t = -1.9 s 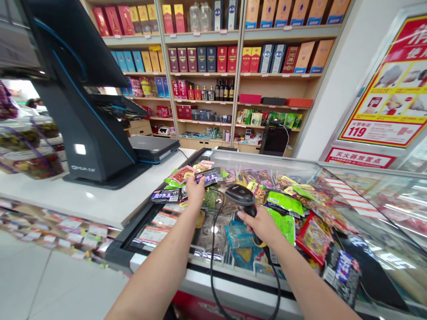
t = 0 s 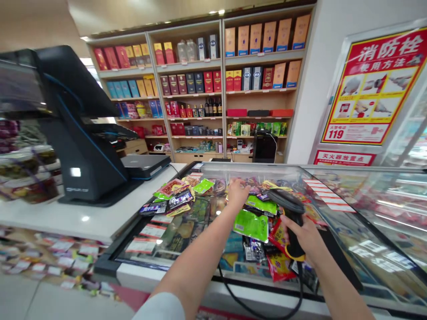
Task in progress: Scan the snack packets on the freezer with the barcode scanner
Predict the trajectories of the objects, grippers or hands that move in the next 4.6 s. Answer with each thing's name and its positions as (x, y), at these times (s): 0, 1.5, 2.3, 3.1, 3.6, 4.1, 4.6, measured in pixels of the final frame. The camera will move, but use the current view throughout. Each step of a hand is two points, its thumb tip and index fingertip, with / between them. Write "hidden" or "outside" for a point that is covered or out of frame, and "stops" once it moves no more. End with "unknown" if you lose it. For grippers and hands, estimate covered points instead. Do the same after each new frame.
black barcode scanner: (290, 206) (230, 201) (226, 204) (222, 206) (222, 206) (236, 200) (285, 199)
black and purple snack packet: (180, 199) (191, 191) (197, 189) (196, 190) (195, 190) (211, 186) (258, 185)
left hand: (247, 187)/(245, 184) (191, 192)/(188, 190) (195, 196)/(191, 193) (195, 195)/(190, 193) (194, 195)/(190, 194) (210, 190)/(206, 189) (258, 186)/(250, 186)
right hand: (278, 215)/(283, 220) (223, 212)/(231, 215) (221, 217)/(228, 217) (217, 220)/(223, 219) (217, 220)/(224, 220) (230, 212)/(237, 213) (275, 210)/(284, 212)

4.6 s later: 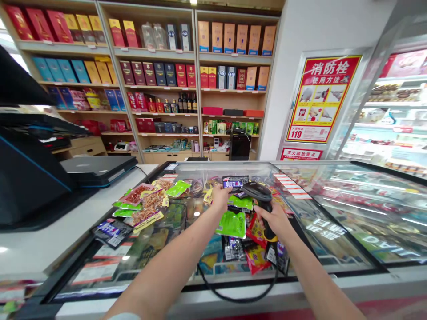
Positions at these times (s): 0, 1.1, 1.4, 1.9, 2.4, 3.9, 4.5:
black barcode scanner: (260, 196) (268, 202) (247, 200) (222, 201) (196, 203) (198, 210) (202, 205)
black and purple snack packet: (112, 231) (112, 231) (112, 231) (113, 244) (138, 196) (159, 196) (169, 197)
left hand: (235, 186)/(228, 186) (218, 191)/(211, 183) (153, 213)/(141, 206) (116, 238)/(111, 233) (144, 194)/(139, 193) (166, 198)/(163, 196) (175, 198)/(172, 196)
right hand: (252, 207)/(259, 209) (257, 213)/(264, 216) (238, 212)/(246, 220) (214, 215)/(223, 220) (188, 221)/(197, 220) (192, 225)/(199, 224) (195, 220)/(202, 219)

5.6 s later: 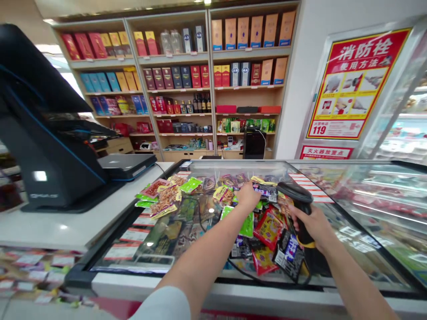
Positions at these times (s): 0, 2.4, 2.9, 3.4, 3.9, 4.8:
black barcode scanner: (298, 196) (194, 210) (194, 213) (191, 215) (191, 213) (237, 195)
bright green snack packet: (191, 185) (179, 195) (177, 193) (175, 193) (173, 192) (214, 181)
left hand: (259, 193)/(254, 188) (175, 193)/(174, 197) (174, 192)/(177, 192) (172, 193)/(175, 193) (172, 192)/(174, 193) (212, 180)/(211, 182)
right hand: (285, 205)/(293, 211) (186, 226)/(195, 223) (189, 230)/(197, 228) (184, 233)/(192, 230) (185, 231)/(193, 229) (231, 208)/(238, 209)

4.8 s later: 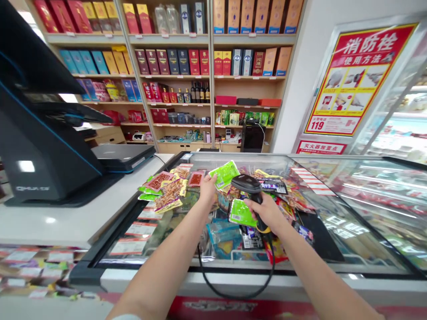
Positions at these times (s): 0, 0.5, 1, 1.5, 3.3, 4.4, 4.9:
black barcode scanner: (249, 188) (293, 185) (298, 188) (260, 189) (218, 198) (207, 207) (208, 206)
bright green snack packet: (224, 173) (264, 170) (270, 184) stops
red snack packet: (158, 181) (158, 181) (158, 181) (158, 181) (178, 191) (176, 195) (175, 194)
left hand: (219, 173)/(218, 175) (257, 168)/(256, 169) (258, 176)/(252, 171) (204, 179)/(201, 176) (180, 192)/(176, 186) (176, 187)/(173, 186) (176, 187)/(173, 188)
right hand: (243, 201)/(250, 202) (284, 194)/(287, 194) (288, 199)/(291, 199) (251, 203)/(258, 204) (212, 211)/(219, 211) (204, 222)/(210, 220) (203, 223)/(210, 220)

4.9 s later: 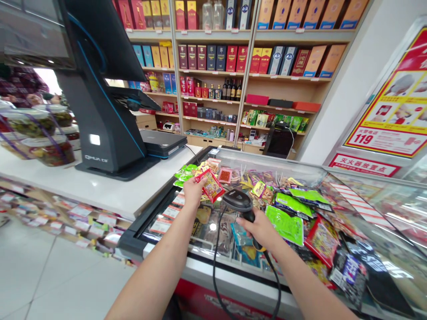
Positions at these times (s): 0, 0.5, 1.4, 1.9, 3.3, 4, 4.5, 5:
black barcode scanner: (240, 204) (246, 198) (352, 201) (354, 207) (255, 200) (250, 186) (245, 192) (252, 185)
red snack packet: (210, 185) (246, 185) (312, 186) (316, 196) stops
yellow-edged snack packet: (203, 186) (203, 186) (203, 186) (203, 186) (202, 181) (219, 171) (213, 172) (221, 172)
right hand: (235, 219)/(241, 218) (243, 214)/(248, 212) (341, 210)/(341, 215) (338, 216)/(340, 218) (249, 215)/(256, 217) (243, 199)/(250, 200) (240, 206)/(245, 206) (245, 198)/(250, 198)

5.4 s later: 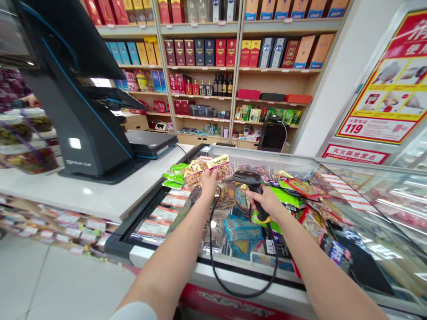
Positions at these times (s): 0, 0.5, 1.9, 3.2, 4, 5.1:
black barcode scanner: (249, 181) (250, 181) (330, 184) (238, 176) (240, 180) (231, 187)
yellow-edged snack packet: (219, 168) (218, 167) (302, 181) (298, 186) stops
yellow-edged snack packet: (194, 175) (194, 175) (194, 175) (197, 172) (200, 172) (205, 171)
left hand: (216, 170)/(218, 170) (214, 169)/(215, 169) (285, 179)/(280, 177) (204, 185)/(197, 172) (204, 170)/(203, 171) (206, 175)/(203, 169)
right hand: (244, 192)/(250, 194) (244, 193)/(251, 195) (319, 194)/(324, 205) (231, 190)/(236, 190) (232, 193)/(238, 194) (224, 200)/(230, 198)

